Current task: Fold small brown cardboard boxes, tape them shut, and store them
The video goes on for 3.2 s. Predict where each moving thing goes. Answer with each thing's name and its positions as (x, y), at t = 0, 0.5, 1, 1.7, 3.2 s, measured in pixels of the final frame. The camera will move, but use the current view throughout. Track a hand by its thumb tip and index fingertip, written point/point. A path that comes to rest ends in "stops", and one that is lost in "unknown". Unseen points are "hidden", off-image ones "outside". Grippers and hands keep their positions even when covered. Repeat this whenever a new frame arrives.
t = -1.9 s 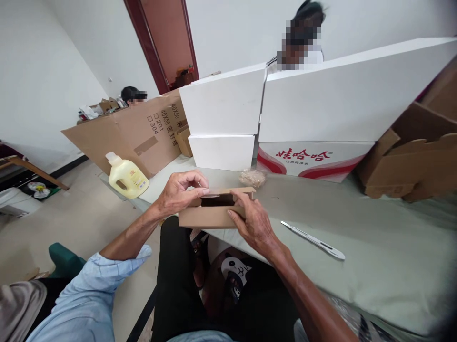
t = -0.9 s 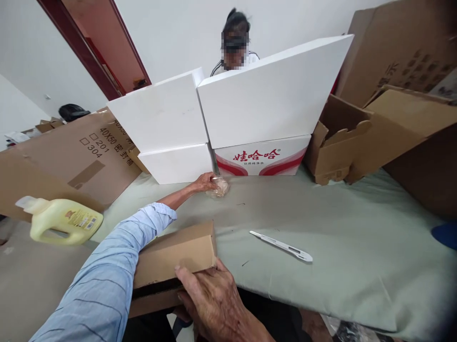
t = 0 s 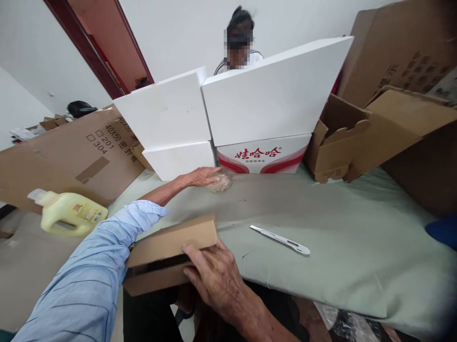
small brown cardboard box: (171, 255) (169, 233) (165, 238) (166, 229) hidden
left hand: (220, 181)/(222, 174) (134, 238)/(151, 232) (136, 278)/(159, 228) (143, 267)/(139, 222) (160, 218)/(152, 200)
right hand: (190, 263)/(182, 253) (186, 225)/(180, 206) (183, 241)/(187, 247) (182, 230)/(197, 221) outside

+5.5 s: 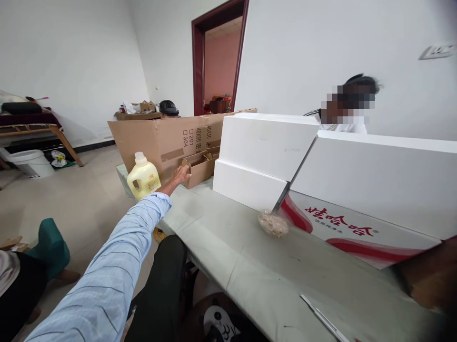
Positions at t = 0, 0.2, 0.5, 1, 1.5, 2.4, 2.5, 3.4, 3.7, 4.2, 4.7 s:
small brown cardboard box: (198, 170) (199, 169) (198, 170) (195, 204) (225, 241) (243, 265) (242, 265) (251, 299) (245, 267) stops
white utility knife: (325, 321) (325, 321) (325, 321) (325, 321) (325, 321) (325, 321) (325, 321) (325, 321) (321, 316) (326, 290) (262, 274)
left hand: (191, 174)/(189, 169) (193, 173)/(191, 165) (193, 172)/(190, 168) (174, 204)/(175, 207) (194, 243)/(194, 248) (205, 262)/(221, 235) (203, 272)/(221, 240) (207, 288)/(221, 235) (211, 276)/(208, 225) (217, 281)/(208, 245) (219, 285)/(211, 247)

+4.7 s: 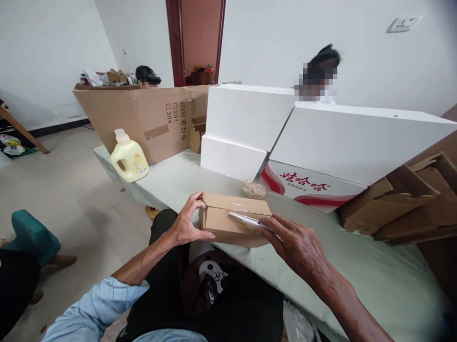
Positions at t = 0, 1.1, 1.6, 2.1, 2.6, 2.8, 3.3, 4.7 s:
white utility knife: (248, 220) (254, 215) (283, 217) (316, 269) stops
left hand: (214, 236)/(206, 209) (214, 236)/(207, 207) (211, 232)/(206, 200) (205, 230)/(210, 196) (208, 206)/(213, 194) (207, 195)/(212, 193) (208, 209)/(217, 202) (215, 202)/(200, 182)
right hand: (262, 225)/(259, 224) (273, 216)/(268, 225) (299, 217)/(296, 224) (298, 240)/(296, 233) (245, 227)/(249, 213) (250, 228)/(251, 224) (258, 229)/(253, 222) (271, 235)/(270, 236)

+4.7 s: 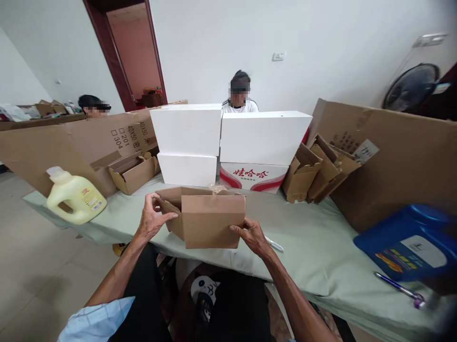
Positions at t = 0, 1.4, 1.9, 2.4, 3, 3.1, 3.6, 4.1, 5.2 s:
small brown cardboard box: (204, 218) (213, 218) (209, 221) (267, 215) (393, 208) (387, 207) (370, 198) outside (341, 175)
left hand: (177, 213)/(159, 199) (178, 209)/(185, 205) (179, 219)/(173, 211) (194, 221)/(189, 215) (192, 236)/(187, 236) stops
right hand: (230, 226)/(232, 227) (238, 220)/(237, 223) (240, 240)/(237, 238) (287, 254)/(287, 260) (374, 245)/(380, 270) (369, 242)/(375, 265) (358, 234)/(362, 253) (404, 249)/(396, 263) (335, 201)/(333, 206)

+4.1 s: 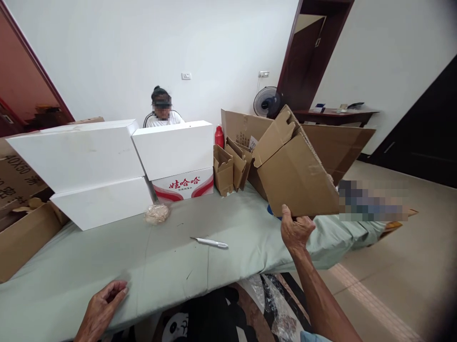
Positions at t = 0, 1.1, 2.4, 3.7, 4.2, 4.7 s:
small brown cardboard box: (294, 169) (243, 164) (242, 162) hidden hidden hidden
small brown cardboard box: (25, 239) (25, 239) (25, 239) (25, 239) (10, 228) (25, 273)
left hand: (129, 286)/(125, 286) (129, 286)/(125, 289) (131, 284)/(126, 291) (7, 271)/outside outside outside
right hand: (283, 205)/(284, 217) (246, 184)/(247, 189) (240, 188)/(240, 186) unknown

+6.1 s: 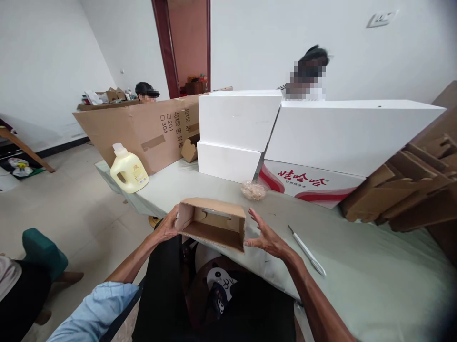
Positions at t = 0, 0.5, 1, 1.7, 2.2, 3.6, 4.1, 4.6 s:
small brown cardboard box: (213, 224) (215, 222) (224, 215) (230, 228) (223, 211) (217, 211) stops
left hand: (188, 225)/(186, 205) (185, 214)/(183, 209) (197, 216)/(196, 207) (200, 235)/(194, 218) (203, 209)/(199, 205) (206, 231)/(208, 195) (203, 223)/(208, 189) (204, 222)/(208, 190)
right hand: (243, 240)/(248, 207) (245, 242)/(243, 211) (259, 231)/(247, 215) (268, 214)/(248, 232) (275, 226)/(280, 230) (226, 199)/(226, 203) (226, 201)/(221, 196) (226, 198)/(226, 203)

